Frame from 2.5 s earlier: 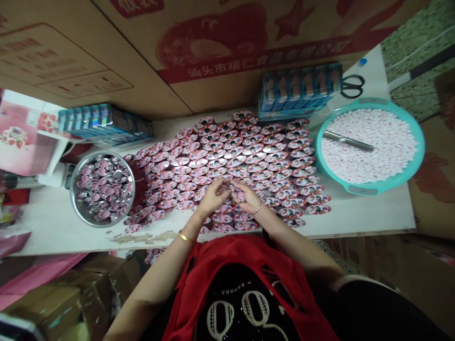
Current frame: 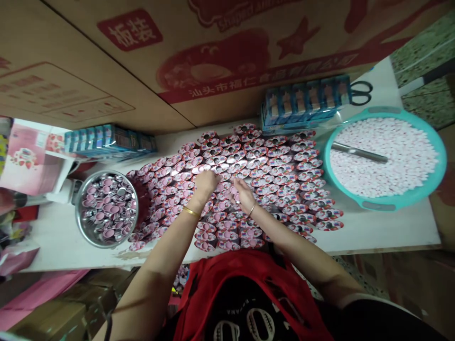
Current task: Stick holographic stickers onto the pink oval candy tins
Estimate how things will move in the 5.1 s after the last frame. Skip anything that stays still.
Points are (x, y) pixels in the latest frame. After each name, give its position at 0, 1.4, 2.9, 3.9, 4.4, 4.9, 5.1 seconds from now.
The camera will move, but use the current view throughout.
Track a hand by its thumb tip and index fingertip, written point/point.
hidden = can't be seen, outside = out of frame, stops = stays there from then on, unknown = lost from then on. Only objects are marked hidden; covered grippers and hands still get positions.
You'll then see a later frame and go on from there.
handful of round pink and silver pieces: (235, 194) (233, 187) (226, 172) (222, 169) (220, 167) hidden hidden
left hand: (222, 176)/(217, 178) (218, 165)/(217, 168) (211, 151)/(204, 153) (208, 143)/(201, 147) (219, 157)/(218, 159) (204, 136)/(194, 134) (204, 134)/(194, 133)
right hand: (234, 177)/(233, 180) (231, 170)/(228, 178) (225, 156)/(219, 158) (223, 150)/(217, 154) (223, 142)/(214, 147) (210, 133)/(203, 131) (210, 134)/(204, 133)

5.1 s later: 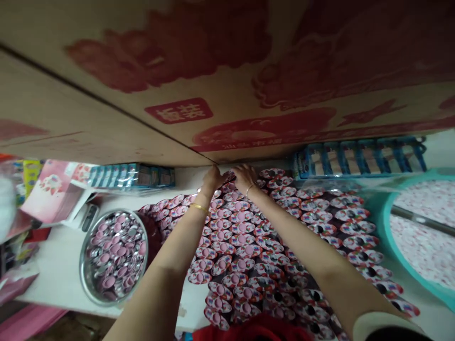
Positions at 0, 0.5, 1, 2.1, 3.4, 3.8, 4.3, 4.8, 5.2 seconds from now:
handful of round pink and silver pieces: hidden hidden (126, 244) (266, 305) (286, 230) (299, 226) (301, 221) (307, 223) (310, 222)
left hand: (232, 174)/(220, 170) (151, 267)/(158, 259) unknown
right hand: (239, 176)/(232, 172) (142, 238)/(136, 228) (123, 251)/(123, 248) (254, 271)/(252, 282) (284, 213)/(276, 206) (297, 209)/(290, 207) (301, 205)/(296, 200) (311, 206)/(301, 205) (314, 204)/(299, 207)

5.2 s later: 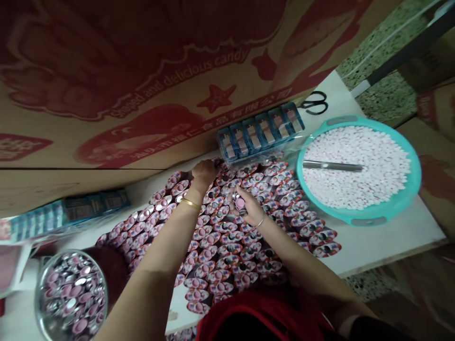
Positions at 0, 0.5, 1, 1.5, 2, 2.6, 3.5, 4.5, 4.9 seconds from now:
handful of round pink and silver pieces: (240, 202) (240, 207) (248, 208) (246, 217) (232, 216) (232, 216) (229, 218) (232, 233) (237, 232)
left hand: (220, 168)/(211, 169) (234, 200)/(234, 200) (225, 177)/(221, 176) (238, 199)/(236, 197) (228, 208)/(226, 211) (204, 187)/(201, 188) (211, 201)/(210, 201) (228, 223)/(226, 224) (215, 204)/(210, 204)
right hand: (238, 185)/(231, 191) (238, 192)/(233, 192) (246, 191)/(238, 195) (244, 196)/(239, 204) (231, 196)/(224, 203) (230, 198)/(231, 208) (229, 199)/(226, 209) (229, 212)/(224, 217) (234, 211)/(227, 214)

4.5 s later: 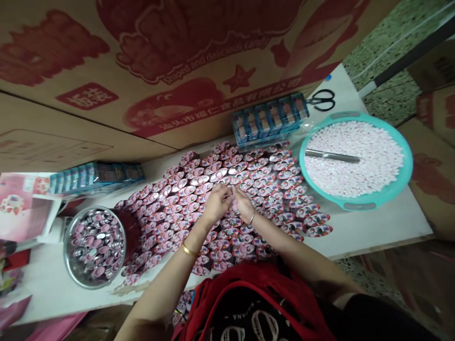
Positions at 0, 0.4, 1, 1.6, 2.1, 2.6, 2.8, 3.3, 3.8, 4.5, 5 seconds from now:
handful of round pink and silver pieces: (235, 202) (239, 202) (242, 213) (245, 215) (249, 214) (248, 202) (250, 195) (256, 191) (253, 197) (256, 202) (258, 206)
left hand: (231, 195)/(229, 196) (220, 181)/(216, 181) (237, 206)/(237, 206) (226, 190)/(218, 190) (246, 213)/(248, 211) (247, 198)/(248, 197) (251, 190)/(249, 190) (237, 165)/(231, 165) (250, 189)/(249, 189) (242, 175)/(236, 175) (243, 184)/(240, 186)
right hand: (234, 182)/(228, 189) (238, 183)/(231, 188) (239, 190)/(233, 202) (244, 206)/(240, 204) (250, 211)/(245, 196) (247, 195)/(243, 186) (248, 188)/(247, 183) (256, 182)/(251, 184) (253, 180)/(247, 193) (257, 185)/(253, 197) (259, 193)/(252, 197)

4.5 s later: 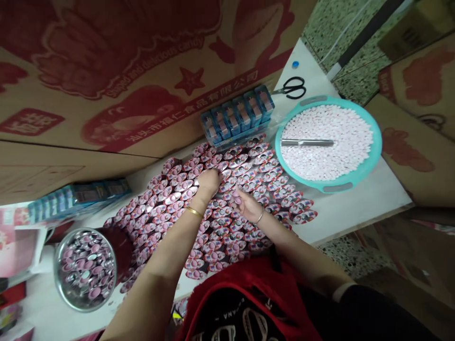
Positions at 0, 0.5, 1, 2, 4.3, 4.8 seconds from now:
left hand: (225, 176)/(220, 176) (227, 185)/(225, 187) (230, 182)/(221, 181) (233, 191)/(227, 192) unknown
right hand: (236, 184)/(236, 196) (239, 192)/(236, 197) (242, 191)/(237, 195) (240, 201)/(234, 190) unknown

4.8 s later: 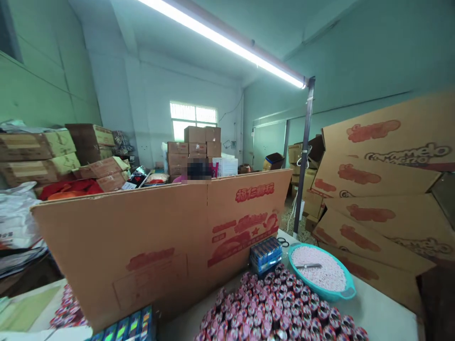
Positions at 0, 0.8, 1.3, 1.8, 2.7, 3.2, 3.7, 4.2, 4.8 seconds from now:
handful of round pink and silver pieces: hidden outside (325, 331) (318, 322) (328, 335) outside outside outside outside

